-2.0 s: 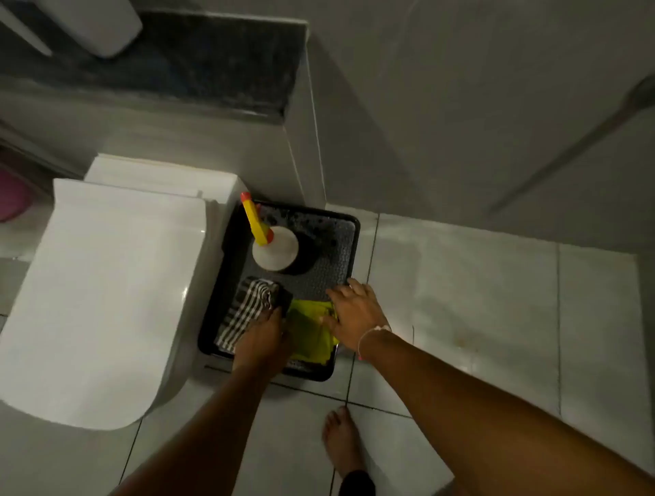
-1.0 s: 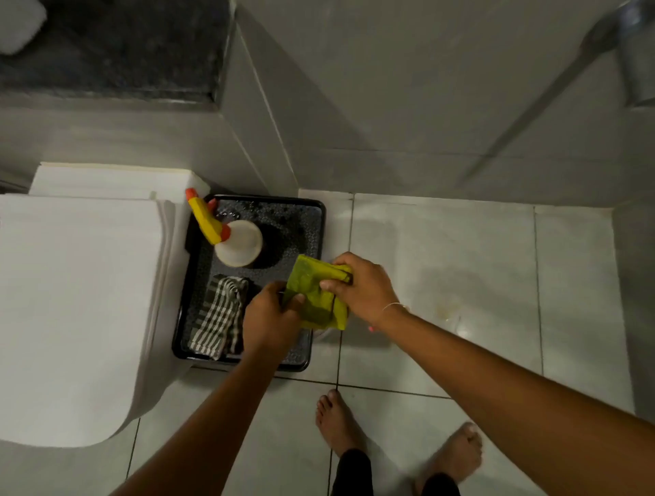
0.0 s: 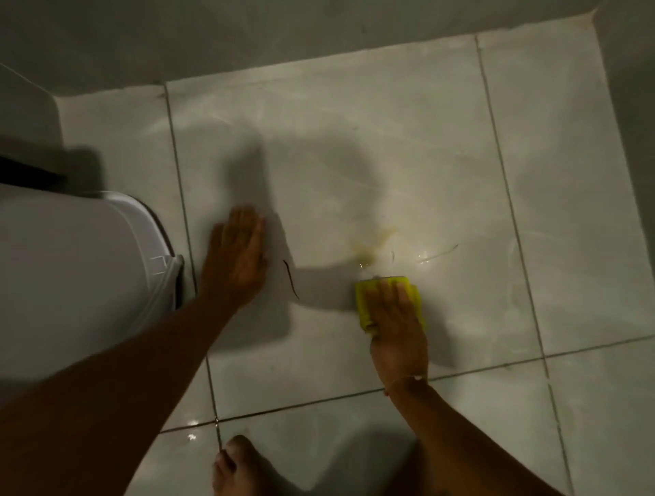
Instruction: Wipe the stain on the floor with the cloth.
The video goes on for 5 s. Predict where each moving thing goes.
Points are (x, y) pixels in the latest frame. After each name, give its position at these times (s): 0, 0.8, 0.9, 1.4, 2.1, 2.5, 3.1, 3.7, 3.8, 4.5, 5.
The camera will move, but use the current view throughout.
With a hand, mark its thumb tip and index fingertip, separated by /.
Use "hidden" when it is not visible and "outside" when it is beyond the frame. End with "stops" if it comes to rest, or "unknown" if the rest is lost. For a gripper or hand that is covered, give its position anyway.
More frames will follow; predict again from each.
yellow cloth: (388, 303) (435, 263) (460, 260) (414, 209) (392, 209) (364, 255) (354, 245) (322, 279) (321, 248) (385, 246) (395, 228)
right hand: (385, 333)/(372, 286) (432, 299)/(412, 254) (449, 287)/(449, 245) (389, 236)/(392, 198) (373, 236)/(365, 199) (362, 284)/(337, 248) (345, 278)/(327, 237) (319, 297)/(293, 278) (305, 269)/(296, 244) (367, 267)/(361, 232) (370, 250)/(372, 213)

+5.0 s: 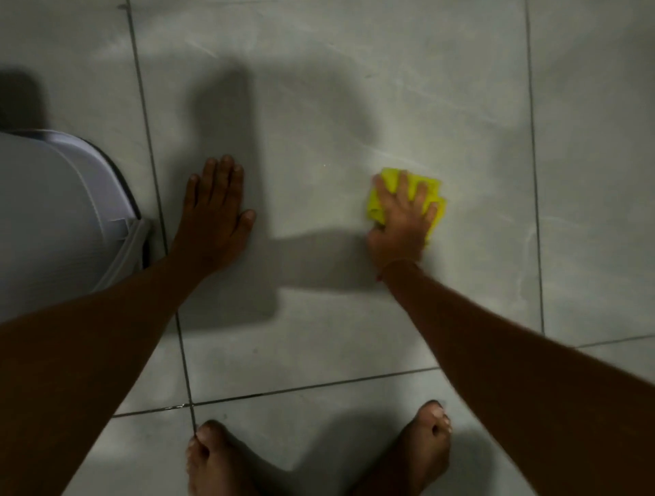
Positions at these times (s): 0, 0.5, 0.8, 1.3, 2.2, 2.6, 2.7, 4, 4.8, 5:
yellow cloth: (406, 202) (417, 182) (446, 142) (362, 124) (387, 93) (381, 187) (325, 239) (386, 324) (453, 265) (426, 222)
left hand: (248, 215)/(238, 171) (251, 215)/(238, 173) (252, 215)/(237, 175) (250, 212)/(235, 173) (252, 213)/(237, 172) (253, 215)/(237, 172) (254, 214)/(238, 172) (260, 218)/(239, 178) stops
right hand: (376, 226)/(381, 183) (399, 219)/(392, 163) (413, 170)/(432, 119) (363, 166)/(334, 115) (368, 127)/(364, 77) (352, 214)/(348, 172) (322, 265)/(296, 241) (384, 354)/(352, 319) (439, 294)/(429, 248) (400, 250)/(393, 207)

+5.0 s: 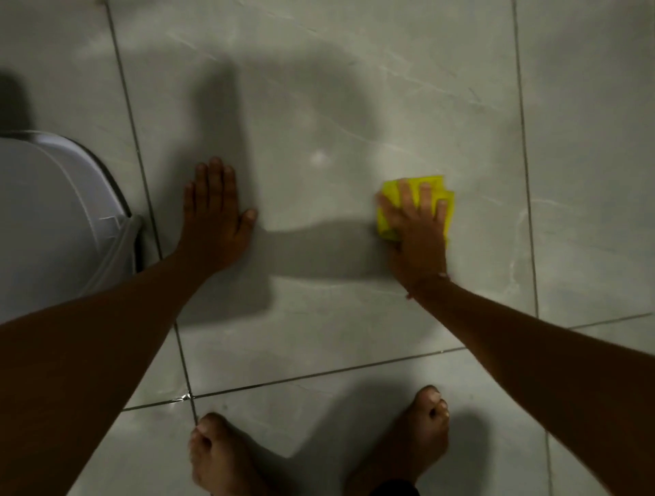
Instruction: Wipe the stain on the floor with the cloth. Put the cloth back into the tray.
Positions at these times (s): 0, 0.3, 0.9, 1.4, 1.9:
yellow cloth: (416, 209) (433, 173) (398, 208) (343, 248) (319, 302)
left hand: (252, 213)/(227, 174) (253, 213)/(228, 176) (254, 213)/(229, 179) (247, 218)/(227, 173) (257, 293)/(274, 271)
right hand: (391, 238)/(382, 195) (402, 190)/(414, 151) (400, 230)/(374, 202) (337, 273)/(309, 247) (329, 290)/(317, 264)

